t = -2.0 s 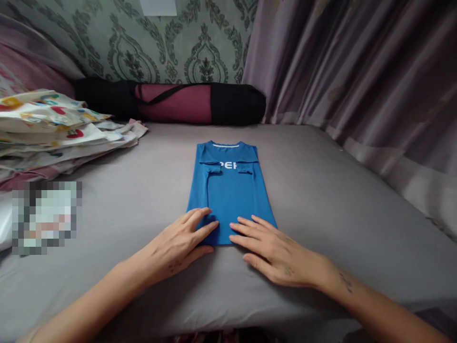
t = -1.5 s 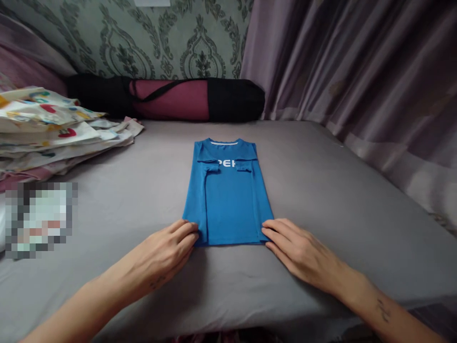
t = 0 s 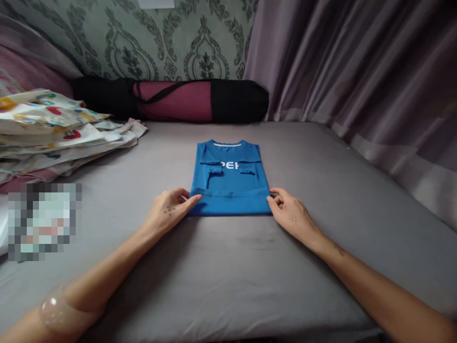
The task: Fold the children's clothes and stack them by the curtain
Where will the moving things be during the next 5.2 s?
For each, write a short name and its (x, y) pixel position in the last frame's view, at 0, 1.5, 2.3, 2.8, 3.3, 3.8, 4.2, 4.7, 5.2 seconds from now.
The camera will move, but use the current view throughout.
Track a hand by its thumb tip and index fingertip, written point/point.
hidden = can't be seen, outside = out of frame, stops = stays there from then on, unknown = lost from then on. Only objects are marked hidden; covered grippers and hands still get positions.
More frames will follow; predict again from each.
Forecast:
blue child's T-shirt: (230, 179) (230, 177) (230, 177) (230, 177) (231, 177) (231, 175) (231, 176) (233, 220) (233, 196)
left hand: (199, 196)/(192, 203) (214, 210)/(219, 192) (211, 203)/(212, 184) (220, 218)/(226, 205) (218, 212)/(223, 209) (204, 207)/(218, 200) (189, 205)/(212, 194) (173, 250)/(193, 247) (199, 175)/(198, 182)
right hand: (271, 199)/(268, 192) (244, 218)/(234, 198) (252, 208)/(245, 187) (242, 224)/(227, 206) (244, 220)/(232, 201) (271, 205)/(247, 191) (281, 205)/(251, 193) (297, 254)/(270, 253) (265, 178)/(261, 183)

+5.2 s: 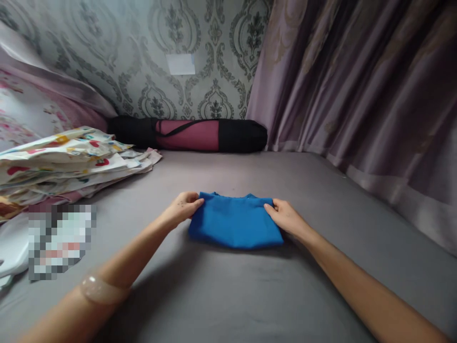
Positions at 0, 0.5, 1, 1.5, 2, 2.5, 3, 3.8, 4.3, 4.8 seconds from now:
left hand: (205, 200)/(204, 206) (206, 199)/(204, 201) (205, 200)/(198, 204) (202, 232)/(211, 211) (188, 215)/(183, 219) (227, 215)/(228, 202) (231, 220)/(215, 196) (217, 201)/(216, 195) (187, 186)/(197, 188) (185, 187)/(196, 188)
right hand: (265, 204)/(262, 209) (264, 200)/(265, 204) (266, 197)/(267, 197) (241, 217)/(243, 201) (240, 217)/(243, 201) (230, 218)/(229, 202) (243, 211)/(251, 197) (246, 207)/(253, 194) (232, 213)/(235, 198) unknown

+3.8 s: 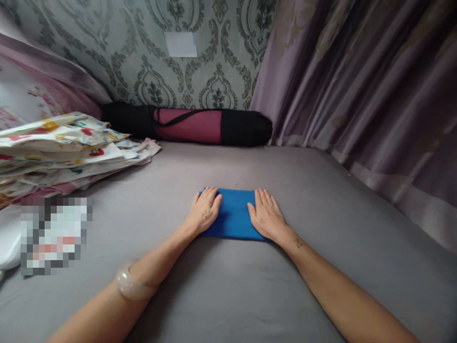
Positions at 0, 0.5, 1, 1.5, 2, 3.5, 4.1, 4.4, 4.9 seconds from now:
left hand: (220, 197)/(219, 191) (188, 181)/(199, 182) (187, 181)/(198, 182) (184, 182)/(197, 182) (189, 182)/(199, 182) (233, 220)/(217, 192) (220, 190)/(217, 188) (215, 195)/(215, 193) (214, 194)/(215, 190)
right hand: (250, 204)/(257, 190) (235, 209)/(238, 194) unknown

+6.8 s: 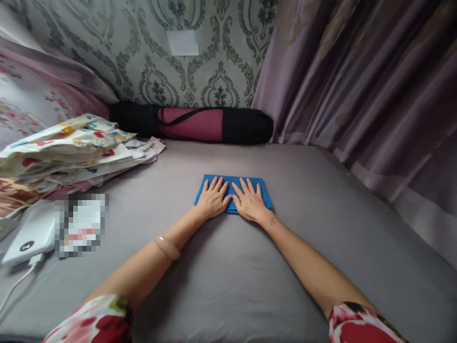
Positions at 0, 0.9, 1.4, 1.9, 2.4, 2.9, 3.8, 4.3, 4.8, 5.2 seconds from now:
blue child's T-shirt: (233, 193) (233, 193) (233, 193) (233, 193) (233, 193) (234, 194) (235, 196) (237, 195) (298, 206) (371, 221)
left hand: (231, 196)/(228, 183) (230, 190)/(230, 180) (227, 189)/(224, 178) (220, 188)/(214, 178) (215, 186)/(212, 178) (206, 186)/(200, 187) (214, 182)/(208, 186) (213, 183)/(208, 187) unknown
right hand: (234, 196)/(233, 183) (232, 192)/(230, 181) (239, 191)/(239, 180) (248, 189)/(253, 179) (239, 196)/(242, 184) (265, 185)/(261, 185) (262, 183)/(263, 192) (258, 192)/(262, 195) (323, 205)/(321, 207) (405, 224)/(391, 213)

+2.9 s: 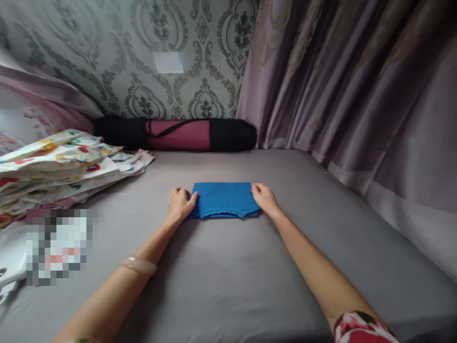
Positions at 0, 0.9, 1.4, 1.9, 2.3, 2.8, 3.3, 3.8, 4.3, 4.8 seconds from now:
blue child's T-shirt: (224, 199) (224, 200) (226, 199) (282, 204) (344, 211) (351, 211) (352, 212) (366, 210) stops
right hand: (252, 188)/(249, 189) (249, 186)/(251, 195) (246, 195)/(250, 198) (305, 202)/(303, 204) (373, 212)/(361, 204) (388, 218)/(379, 207) (356, 203)/(363, 201) (344, 200)/(350, 197) (314, 202)/(314, 194) unknown

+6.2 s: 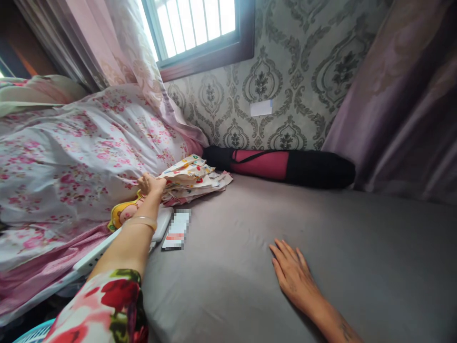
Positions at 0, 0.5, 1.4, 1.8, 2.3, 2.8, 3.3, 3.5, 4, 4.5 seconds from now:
white child's shirt with colorful print: (183, 171) (189, 169) (268, 205) (279, 220) (301, 234) (330, 272) (315, 272) (313, 269) (321, 259) (324, 260)
left hand: (166, 178)/(154, 174) (183, 155)/(184, 154) (273, 167)/(271, 170) (302, 190)/(294, 191) (292, 200)/(289, 200) (319, 223)/(315, 231) (319, 223)/(311, 235) (314, 221)/(312, 233) (305, 228)/(307, 233) (300, 219)/(295, 228)
right hand: (276, 261)/(269, 247) (276, 261)/(269, 247) (299, 236)/(301, 225) (309, 233)/(312, 227) (401, 221)/(386, 223) (408, 268)/(413, 282) (327, 240)/(319, 225) (332, 237)/(323, 234) (380, 236)/(374, 238) (375, 235)/(370, 239)

